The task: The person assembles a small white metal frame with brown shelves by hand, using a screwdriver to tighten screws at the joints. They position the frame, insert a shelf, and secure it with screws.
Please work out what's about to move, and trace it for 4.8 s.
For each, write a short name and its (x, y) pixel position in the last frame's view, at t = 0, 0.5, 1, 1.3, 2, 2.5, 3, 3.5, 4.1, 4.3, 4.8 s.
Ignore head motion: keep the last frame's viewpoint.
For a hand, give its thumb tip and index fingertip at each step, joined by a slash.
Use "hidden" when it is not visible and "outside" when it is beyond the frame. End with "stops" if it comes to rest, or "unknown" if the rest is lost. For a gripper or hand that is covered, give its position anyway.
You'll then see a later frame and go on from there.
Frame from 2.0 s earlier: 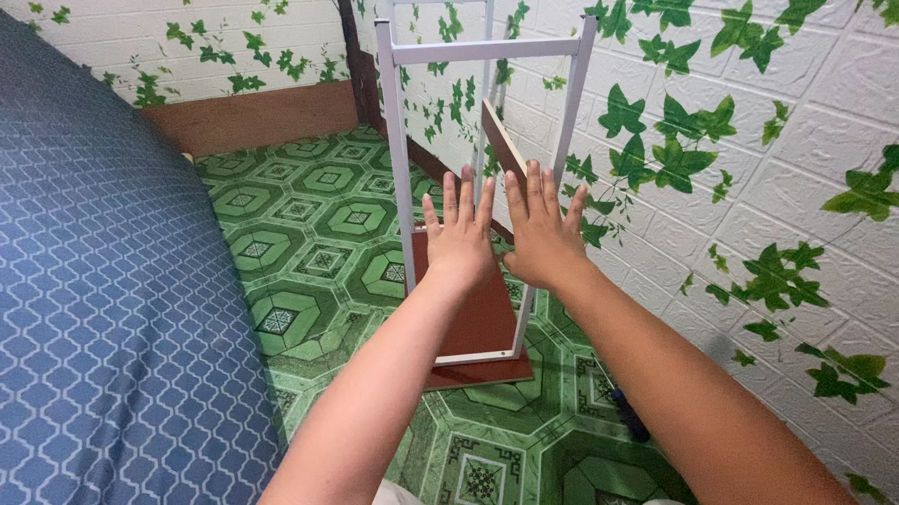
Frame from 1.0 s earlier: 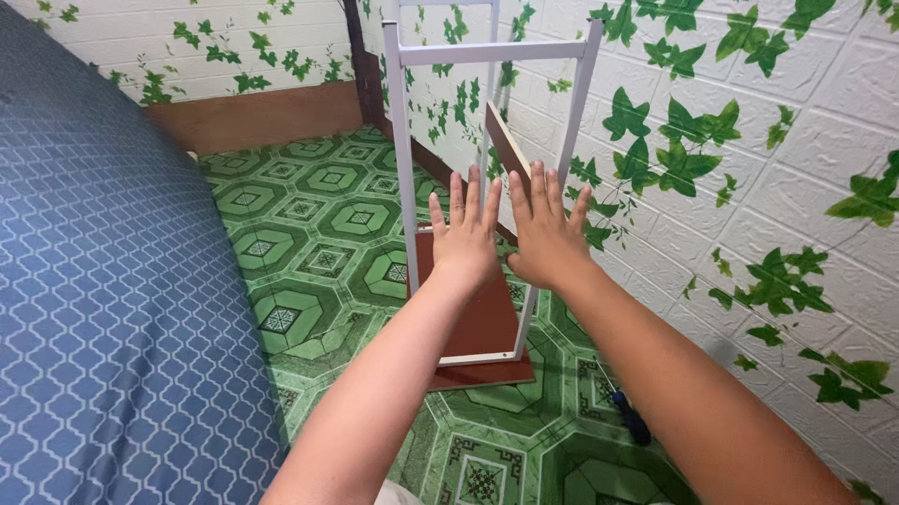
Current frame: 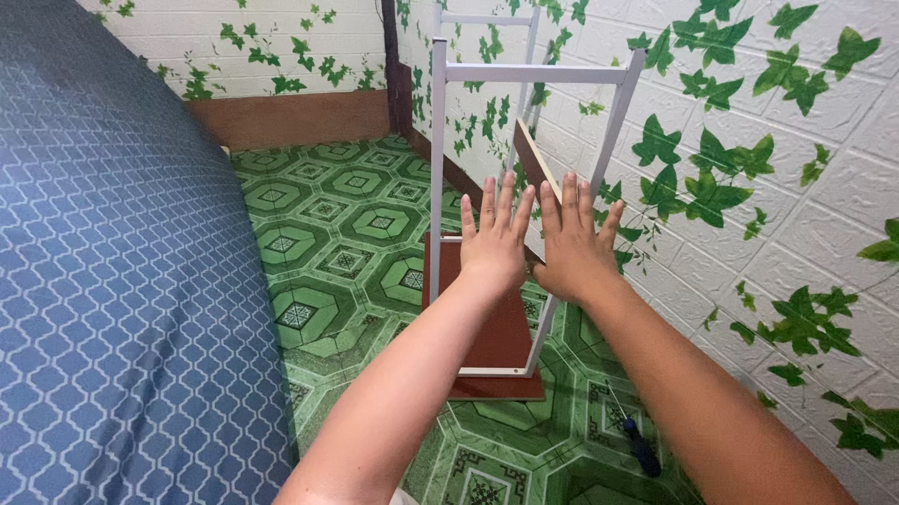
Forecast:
left hand: (511, 256)/(528, 186) (525, 257)/(534, 188) (528, 262)/(534, 192) (521, 248)/(516, 179) (534, 253)/(529, 183) (506, 221)/(510, 172) (471, 218)/(458, 154) (462, 206)/(454, 149) (441, 201)/(439, 138) (434, 202)/(429, 136) (423, 187)/(413, 141)
right hand: (531, 271)/(550, 186) (533, 266)/(553, 181) (539, 268)/(552, 182) (534, 261)/(558, 176) (541, 258)/(556, 175) (546, 253)/(565, 180) (546, 251)/(584, 188) (545, 244)/(573, 188) (541, 234)/(559, 182) (538, 223)/(548, 172) (554, 226)/(592, 190)

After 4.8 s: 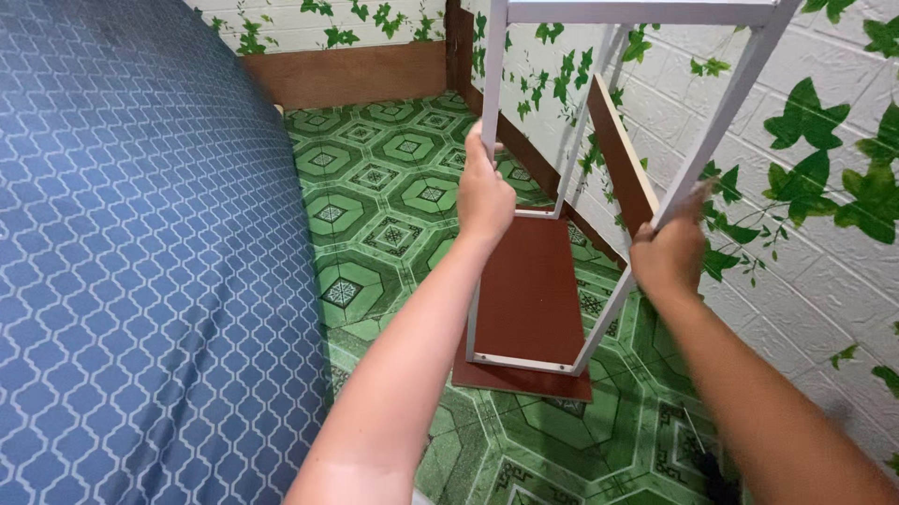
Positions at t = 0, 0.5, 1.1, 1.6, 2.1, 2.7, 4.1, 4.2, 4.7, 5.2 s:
white metal frame with brown shelves: (528, 254) (526, 254) (525, 250) (515, 235) (518, 230) (523, 232) (521, 223) stops
blue and black screwdriver: (708, 466) (708, 466) (708, 466) (708, 466) (708, 466) (708, 466) (708, 466) (708, 466) (692, 445) (691, 435)
left hand: (489, 173)/(483, 117) (492, 189)/(489, 147) (492, 188)/(486, 143) (503, 163)/(491, 124) (497, 149)/(486, 115) (491, 217)/(474, 175) (668, 403)/(666, 350) (658, 404)/(666, 350) (634, 402)/(643, 351) (611, 373)/(620, 326)
right hand: (648, 230)/(706, 188) (645, 234)/(674, 215) (642, 226)/(679, 200) (635, 204)/(671, 182) (637, 199)/(665, 184) (626, 234)/(651, 195) (693, 413)/(704, 432) (676, 442)/(691, 429) (679, 463)/(691, 454) (673, 450)/(695, 429)

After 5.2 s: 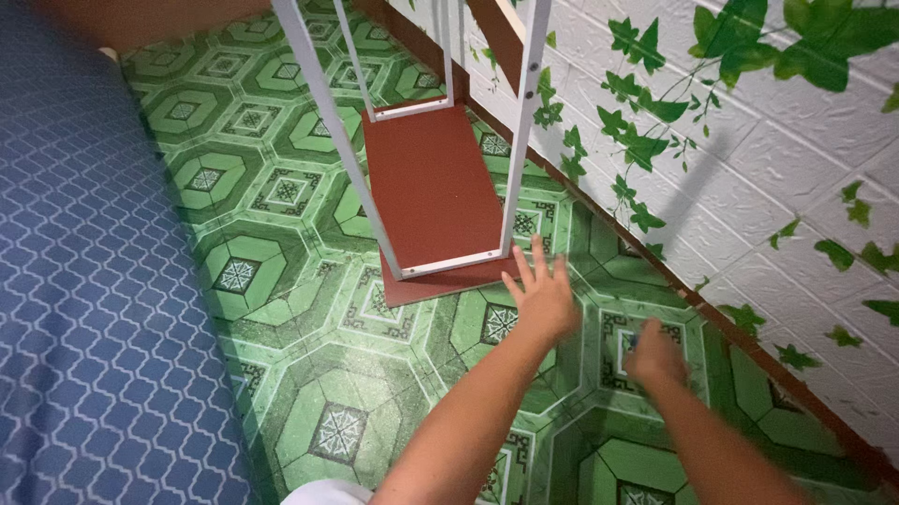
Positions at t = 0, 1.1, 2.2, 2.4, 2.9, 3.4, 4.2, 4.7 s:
blue and black screwdriver: (643, 346) (642, 163) (629, 222) (620, 218) (610, 207) (606, 208) stops
left hand: (555, 306)/(557, 252) (547, 141)/(509, 76) (509, 111)/(508, 48) (517, 84)/(528, 44) (516, 96)/(523, 61) (517, 98)/(526, 64) (515, 104)/(519, 53) (516, 94)/(525, 61)
right hand: (628, 360)/(648, 333) (594, 201)/(622, 137) (570, 225)/(583, 180) (564, 219)/(583, 171) stops

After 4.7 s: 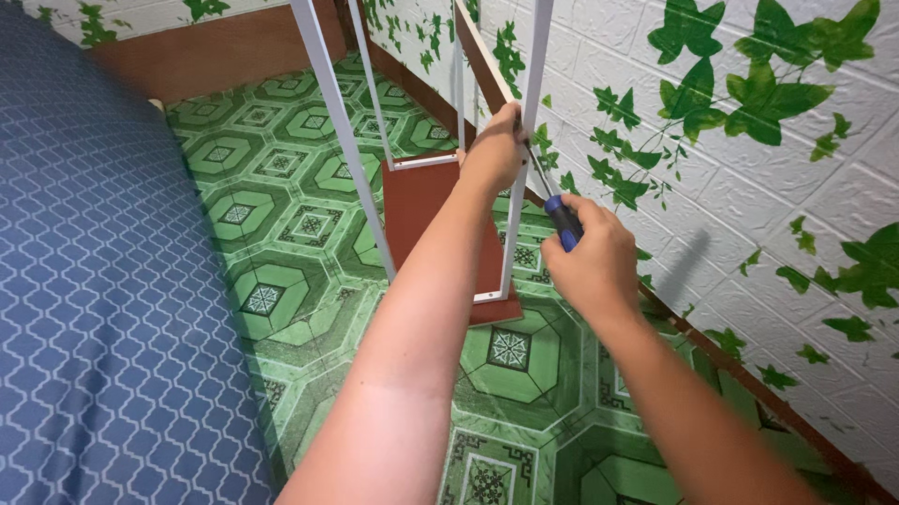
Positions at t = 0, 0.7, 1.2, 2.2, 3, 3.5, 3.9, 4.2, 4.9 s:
right hand: (556, 235)/(566, 196) (559, 220)/(568, 184) (589, 195)/(561, 197) (552, 226)/(569, 205) (553, 231)/(574, 188) (573, 224)/(559, 211) (567, 214)/(579, 200) (589, 197)/(566, 186) (596, 198)/(564, 210)

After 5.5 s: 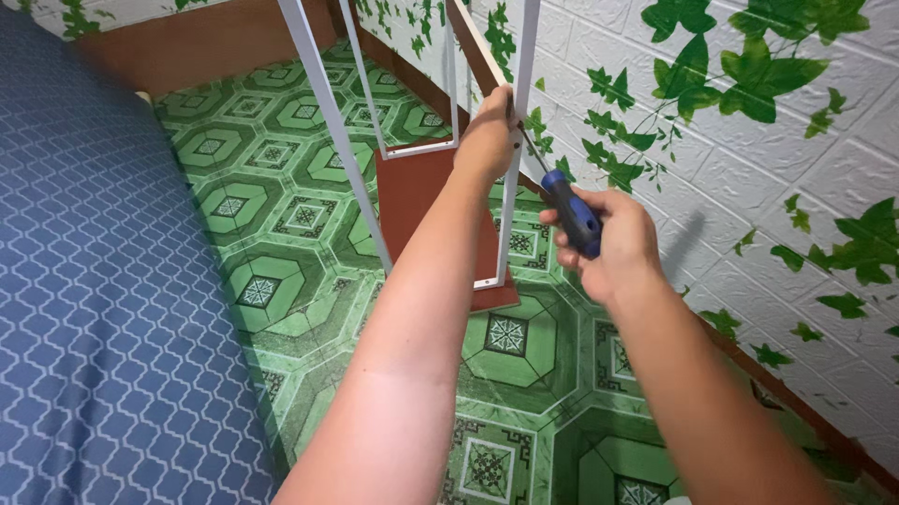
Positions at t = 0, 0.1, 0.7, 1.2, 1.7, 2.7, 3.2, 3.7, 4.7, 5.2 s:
left hand: (501, 134)/(511, 91) (503, 131)/(509, 88) (499, 129)/(509, 83) (497, 130)/(509, 91) (498, 132)/(510, 91) (503, 121)/(506, 85) (517, 121)/(529, 132) (514, 127)/(529, 128) (515, 126)/(532, 125) (522, 124)/(532, 125)
right hand: (582, 186)/(555, 190) (582, 193)/(560, 186) (591, 185)/(562, 188) (552, 221)/(585, 171) (556, 220)/(580, 176) (559, 207)/(577, 187) (560, 211)/(567, 183) (581, 193)/(555, 189) (559, 216)/(566, 190) (577, 197)/(549, 198)

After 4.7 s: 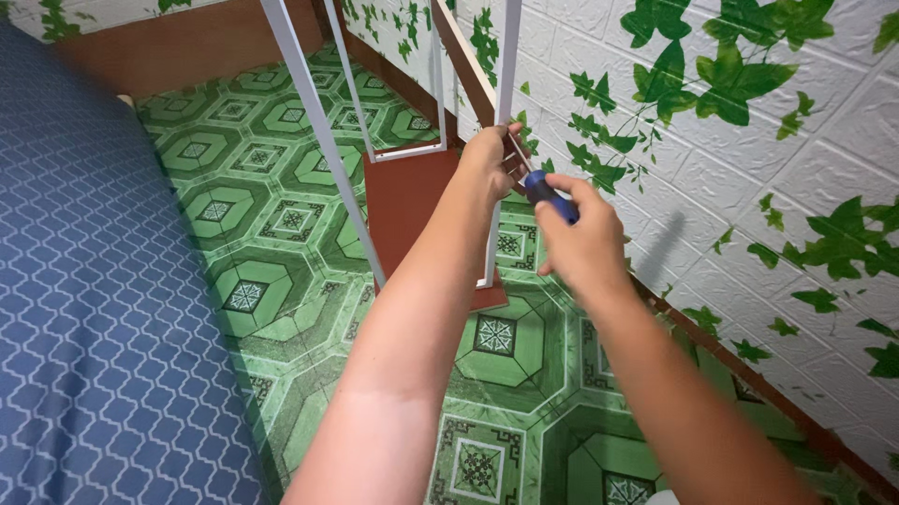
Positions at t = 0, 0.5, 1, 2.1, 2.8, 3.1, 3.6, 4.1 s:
right hand: (545, 216)/(552, 190) (562, 197)/(535, 199) (530, 239)/(551, 197) (530, 230)/(550, 199) (549, 226)/(550, 186) (538, 211)/(562, 191) (538, 216)/(551, 177) (549, 208)/(547, 191)

